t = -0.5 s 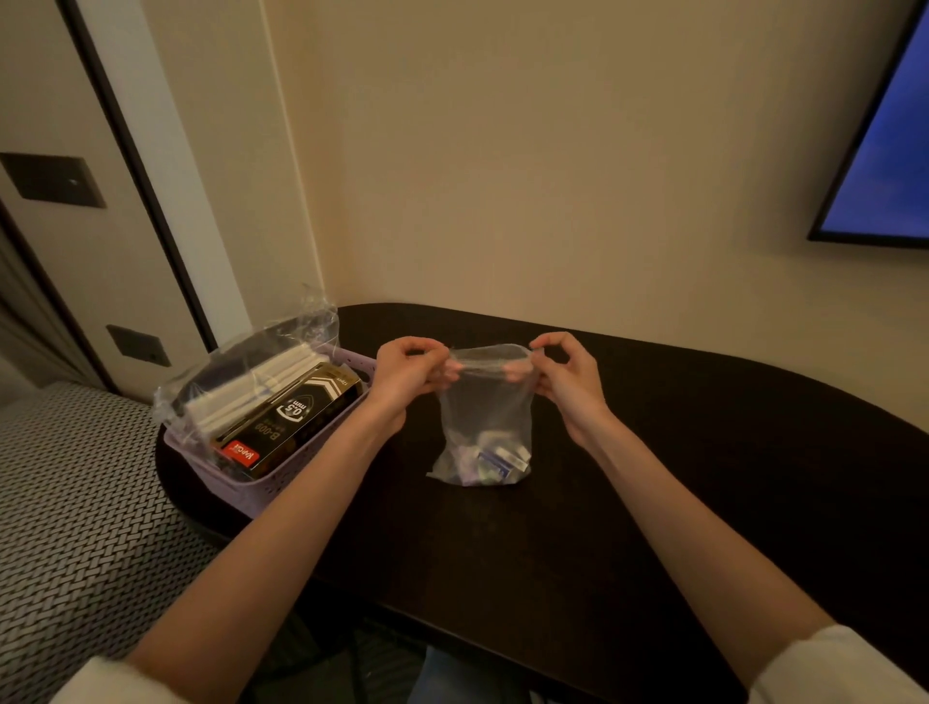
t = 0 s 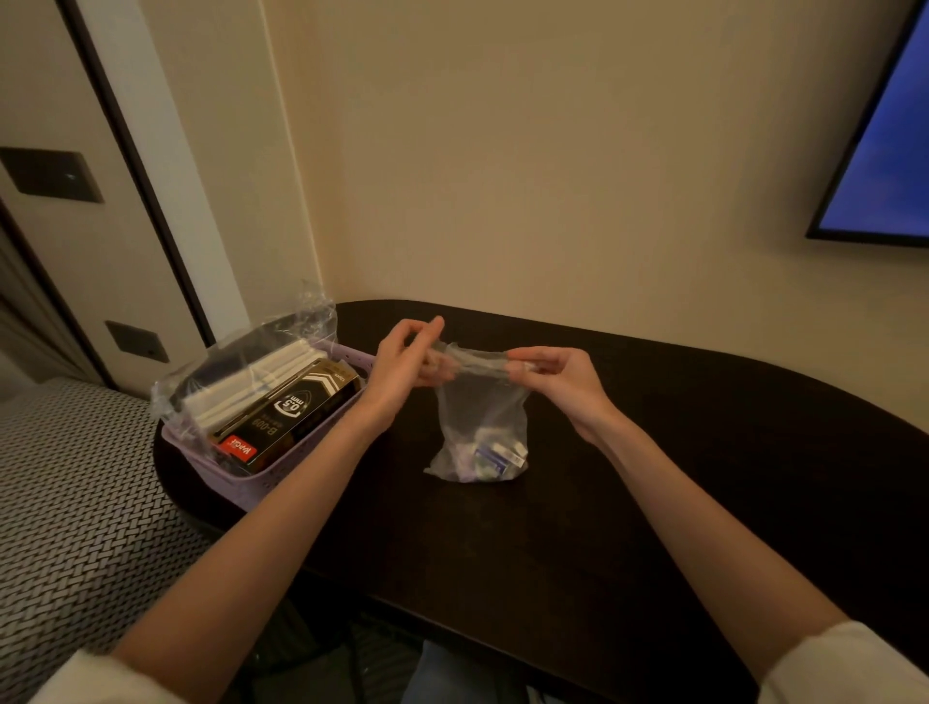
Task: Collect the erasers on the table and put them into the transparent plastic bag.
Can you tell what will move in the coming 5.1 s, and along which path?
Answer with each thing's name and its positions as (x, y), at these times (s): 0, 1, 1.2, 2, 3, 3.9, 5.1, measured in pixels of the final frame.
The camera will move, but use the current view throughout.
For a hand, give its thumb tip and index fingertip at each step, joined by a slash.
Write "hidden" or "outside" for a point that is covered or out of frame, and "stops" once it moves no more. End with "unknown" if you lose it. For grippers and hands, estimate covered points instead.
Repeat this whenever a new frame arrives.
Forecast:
small clear plastic bag of erasers: (482, 418) (482, 428) (482, 432) (483, 439) (481, 451) (451, 406) (344, 332)
left hand: (444, 328)/(438, 331) (458, 370)/(463, 368) (452, 373)/(458, 370) (465, 397)/(469, 393) (466, 431)/(465, 424) (445, 365)/(448, 361) (331, 353)/(344, 311)
right hand: (508, 372)/(506, 354) (514, 372)/(509, 381) (513, 375)/(509, 372) (498, 378)/(498, 380) (509, 409)/(501, 408) (447, 416)/(450, 393) (339, 344)/(352, 328)

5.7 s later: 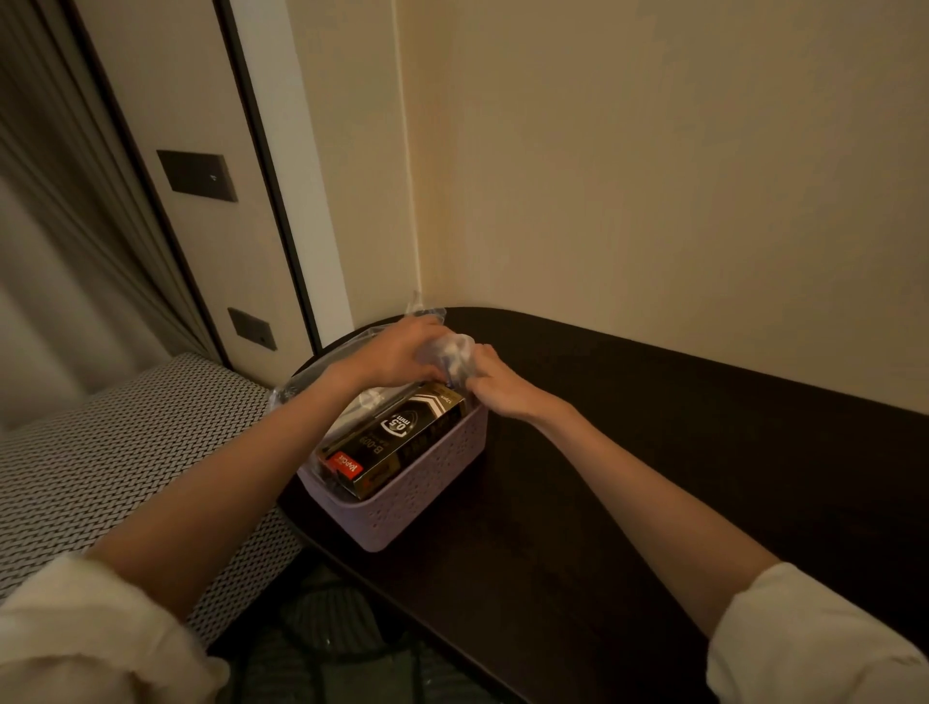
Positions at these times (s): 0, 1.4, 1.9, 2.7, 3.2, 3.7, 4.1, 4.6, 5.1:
small clear plastic bag of erasers: (454, 357) (462, 374) (554, 355) stops
purple plastic basket with stationery: (389, 450) (389, 450) (389, 450) (388, 458) (471, 406) (494, 400) (508, 356) (516, 307) (521, 290)
left hand: (452, 382)/(452, 349) (453, 393)/(456, 377) (427, 360)/(443, 336) (319, 442)/(345, 430) (391, 372)/(424, 378) (406, 384)/(413, 381) (439, 342)/(450, 337) (461, 290)/(477, 289) (463, 280)/(473, 292)
right hand: (464, 390)/(452, 387) (479, 353)/(474, 348) (491, 367)/(482, 362) (474, 395)/(473, 394) (539, 387)/(546, 379) (550, 389)/(555, 380) (557, 357)/(572, 350) (550, 312)/(580, 314) (555, 309)/(570, 323)

